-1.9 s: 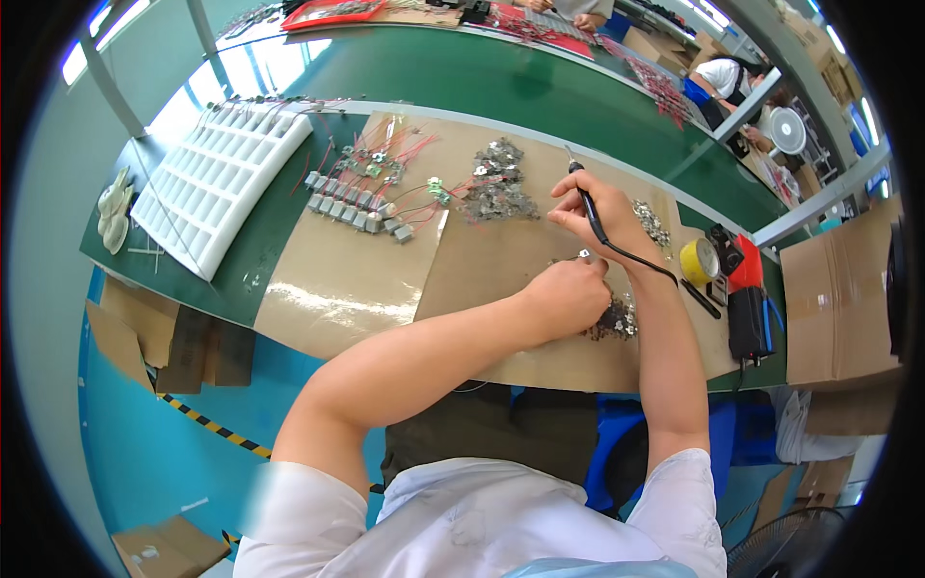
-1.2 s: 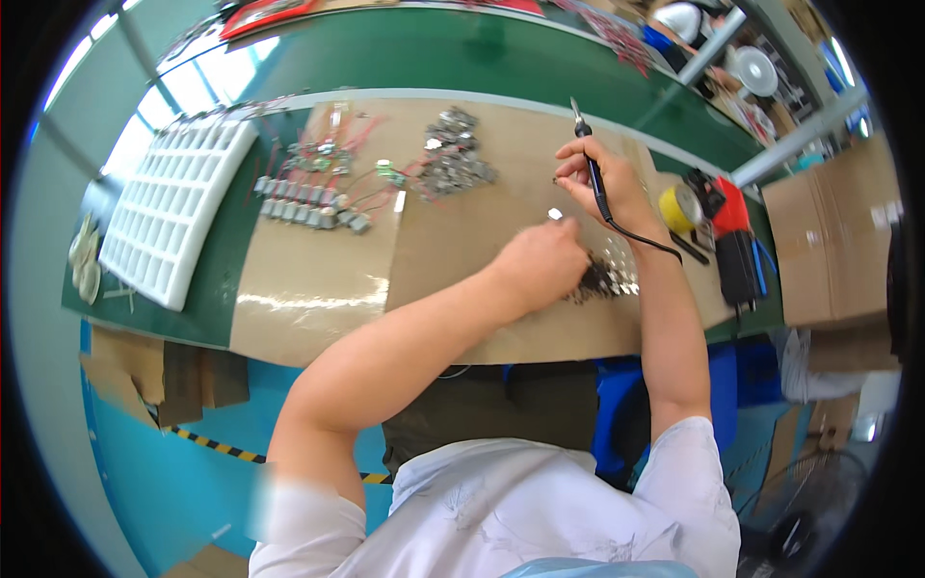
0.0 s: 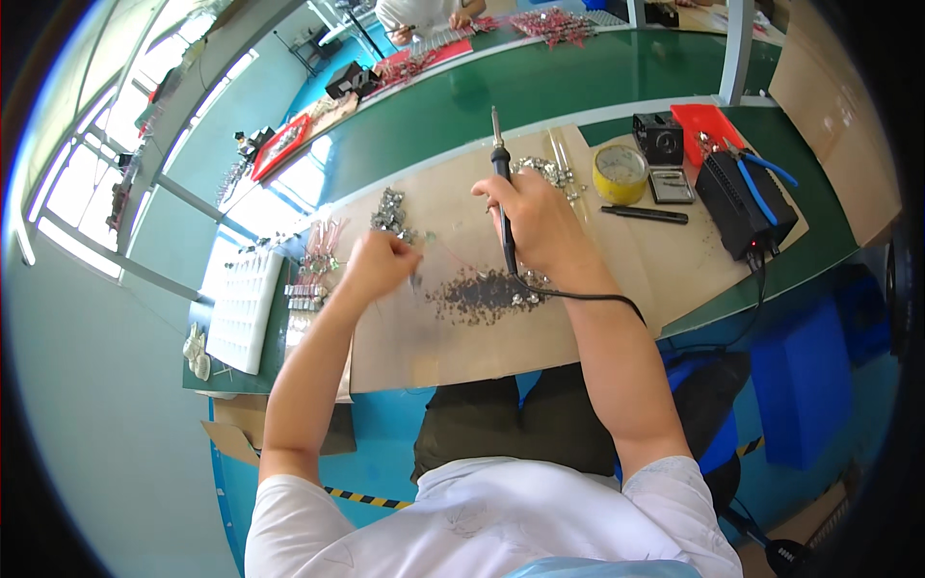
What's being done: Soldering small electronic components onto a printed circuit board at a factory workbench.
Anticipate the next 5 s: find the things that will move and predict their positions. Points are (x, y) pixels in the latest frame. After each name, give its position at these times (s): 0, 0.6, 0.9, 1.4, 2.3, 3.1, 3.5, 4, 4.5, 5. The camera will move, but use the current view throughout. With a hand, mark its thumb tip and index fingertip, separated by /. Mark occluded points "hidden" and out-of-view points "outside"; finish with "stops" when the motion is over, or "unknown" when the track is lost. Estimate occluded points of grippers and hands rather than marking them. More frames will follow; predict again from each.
black soldering iron: (504, 202) (503, 211) (493, 231) (494, 233) (499, 223) (497, 250) (498, 254) (502, 246) (536, 280) (542, 290)
thin solder wire: hidden hidden hidden hidden hidden (372, 311) (410, 313) (425, 313) (433, 319) (431, 321)
small motor with red wires and circuit board: (415, 275) (397, 132) (397, 132) (397, 132) (397, 132) (397, 132) (397, 132) hidden hidden hidden
small motor with red wires and circuit board: (339, 286) (339, 286) (339, 286) (349, 274) (370, 309) (445, 332) stops
left hand: (416, 258)/(407, 264) (454, 270)/(444, 257) (337, 302)/(328, 303) (346, 295)/(338, 296) (381, 311)/(380, 298) (438, 224)/(436, 228) (444, 238)/(443, 242) (458, 239)/(458, 242) (468, 253)/(467, 251) (468, 263)/(468, 259)
right hand: (501, 207)/(485, 188) (499, 225)/(479, 209) (496, 245)/(476, 235) (495, 246)/(476, 236) (492, 232)/(474, 218) (492, 260)/(471, 246) (493, 267)/(469, 252) (495, 263)/(469, 246) (526, 284)/(528, 256) (526, 282)/(525, 269)

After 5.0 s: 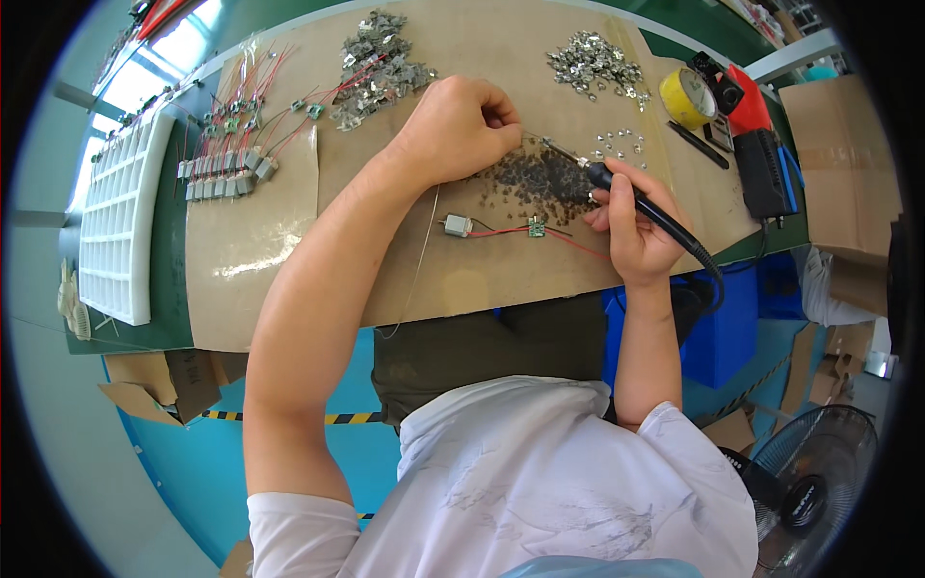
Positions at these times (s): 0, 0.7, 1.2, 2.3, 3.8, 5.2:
black soldering iron: (632, 197) (627, 195) (626, 195) (631, 195) (598, 234) (636, 199)
thin solder wire: (435, 205) (434, 208) (437, 208) (440, 210) (433, 198) (421, 227)
small motor with red wires and circuit board: (500, 230) (500, 230) (500, 230) (500, 230) (498, 228) (523, 182)
left hand: (512, 132)/(505, 126) (511, 136)/(505, 128) (515, 137)/(507, 128) (520, 136)/(514, 128) (506, 100)/(529, 109) (515, 145)/(504, 138)
right hand: (611, 180)/(609, 164) (608, 178)/(605, 163) (607, 179)/(603, 161) (610, 178)/(605, 161) (566, 235)/(567, 202) (611, 187)/(615, 163)

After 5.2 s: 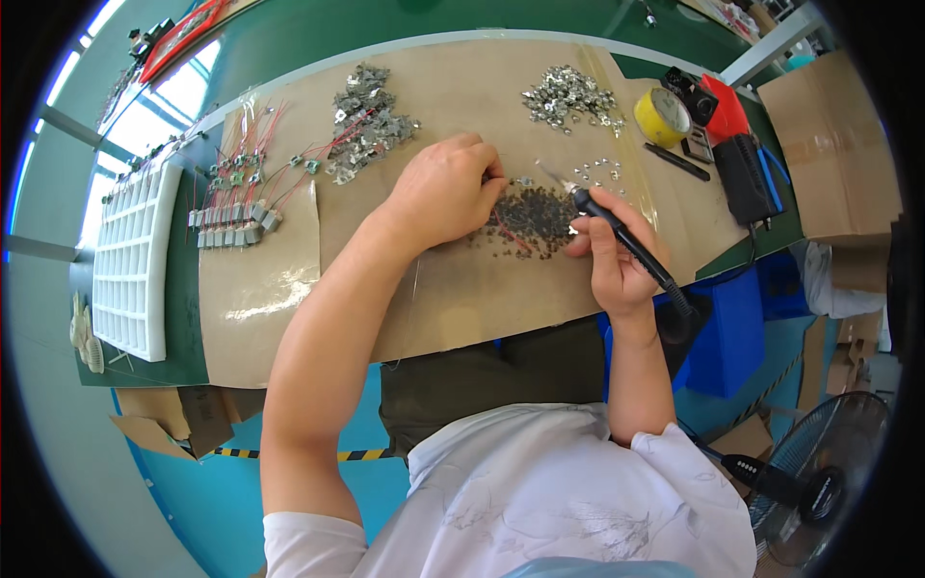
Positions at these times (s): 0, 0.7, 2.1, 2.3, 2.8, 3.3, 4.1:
black soldering iron: (614, 225) (604, 229) (603, 229) (627, 219) (683, 196) (628, 225) (596, 224)

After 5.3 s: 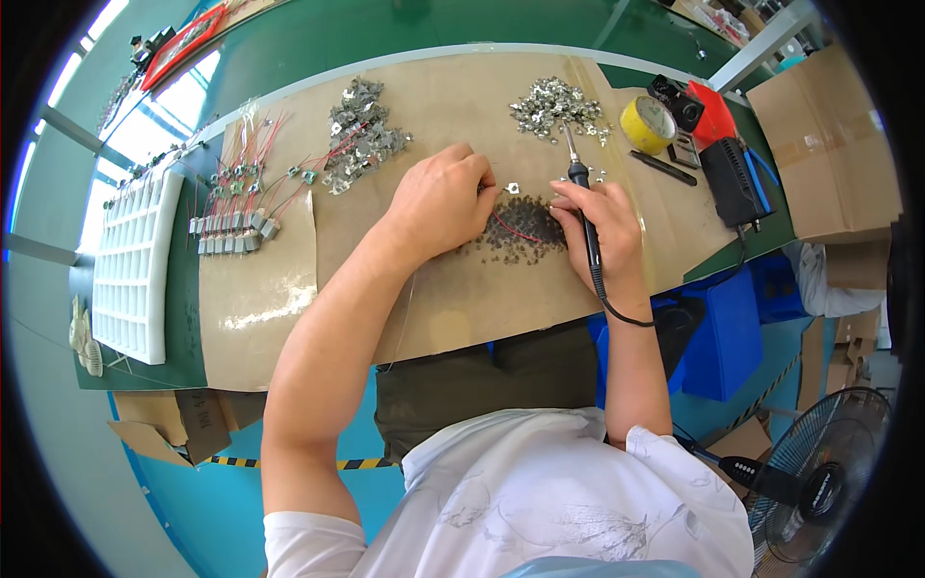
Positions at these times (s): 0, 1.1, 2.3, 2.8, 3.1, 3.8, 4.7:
black soldering iron: (587, 217) (633, 217) (616, 252) (614, 254) (614, 253) (626, 253) (625, 251)
thin solder wire: (413, 285) hidden hidden hidden hidden (433, 306) (425, 312)
small motor with red wires and circuit board: (502, 224) (499, 194) (468, 159) (468, 159) (468, 159) hidden hidden
left hand: (490, 189)/(482, 185) (515, 192)/(509, 190) (521, 204)/(516, 198) (522, 206)/(518, 199) (523, 204)/(518, 198) (527, 199)/(523, 193) (502, 180)/(499, 171)
right hand: (566, 208)/(561, 182) (610, 211)/(614, 187) (597, 228)/(597, 224) (595, 228)/(596, 224) (595, 226)/(595, 222) (606, 226)/(605, 222) (604, 224)/(604, 221)

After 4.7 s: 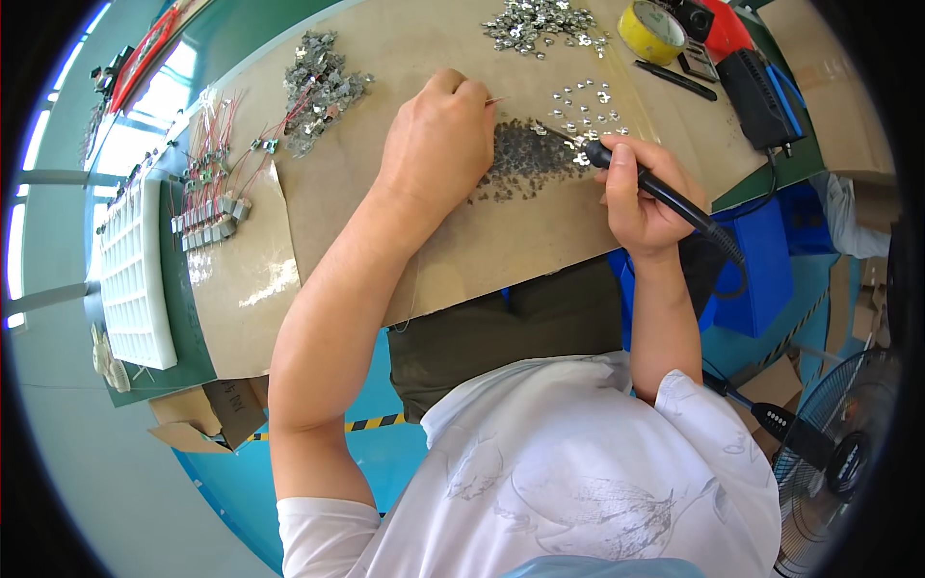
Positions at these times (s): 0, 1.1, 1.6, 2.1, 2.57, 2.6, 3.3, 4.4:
black soldering iron: (639, 176) (631, 172) (632, 172) (629, 176) (653, 164) (654, 160) (569, 23) (562, 42)
small motor with red wires and circuit board: hidden (384, 183) (385, 182) (384, 186) (388, 179) (389, 178) (408, 177) (397, 175)
left hand: (485, 107)/(480, 98) (516, 126)/(512, 121) (518, 128)/(513, 124) (516, 129)/(512, 124) (522, 127)/(518, 123) (524, 126)/(519, 123) (515, 137)/(518, 133) (521, 128)/(520, 128)
right hand: (611, 146)/(610, 142) (605, 143)/(603, 138) (604, 143)/(605, 139) (602, 146)/(600, 141) (629, 136)/(625, 128) (629, 134)/(626, 126) (527, 13)/(494, 1) (514, 50)/(505, 22)

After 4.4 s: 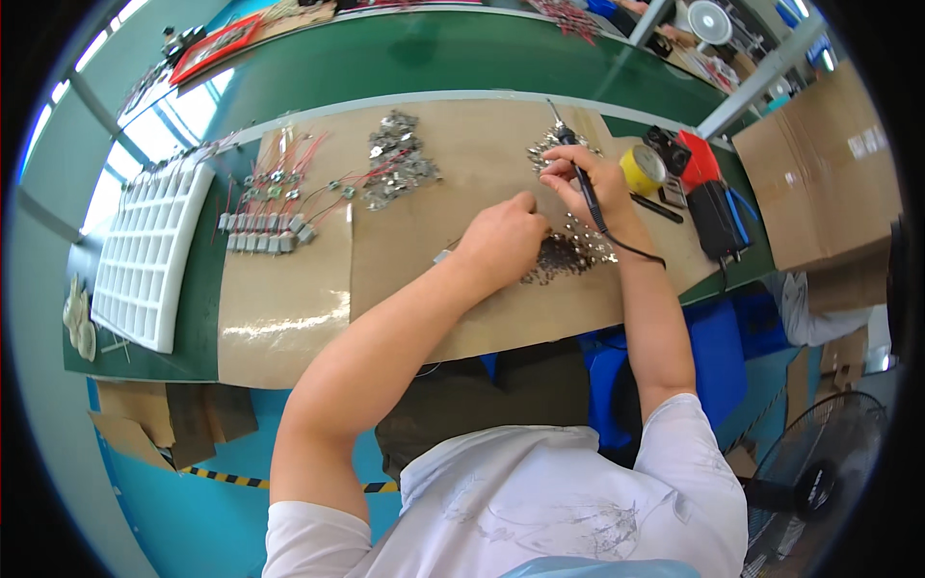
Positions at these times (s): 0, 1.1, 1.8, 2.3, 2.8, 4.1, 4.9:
black soldering iron: (582, 179) (572, 188) (580, 188) (558, 209) (557, 208) (550, 215) (627, 229)
thin solder wire: hidden hidden hidden hidden hidden (407, 290) (446, 294)
small motor with red wires and circuit board: (447, 254) (501, 219) (472, 42) (472, 42) (472, 42) (472, 42) hidden
small motor with red wires and circuit board: (324, 215) (324, 215) (324, 215) (324, 215) (320, 219) (501, 311) (501, 311)
left hand: (539, 240)/(537, 239) (446, 246)/(425, 261) (361, 116)/(339, 117) (320, 249)/(304, 244) (305, 250)/(292, 245) (484, 229)/(476, 217) (502, 205)/(491, 206)
right hand: (547, 179)/(548, 156) (547, 175)/(551, 146) (552, 192)/(551, 167) (539, 216)/(532, 195) (543, 219)/(532, 196) (534, 227)/(521, 206) (606, 225)/(607, 191)

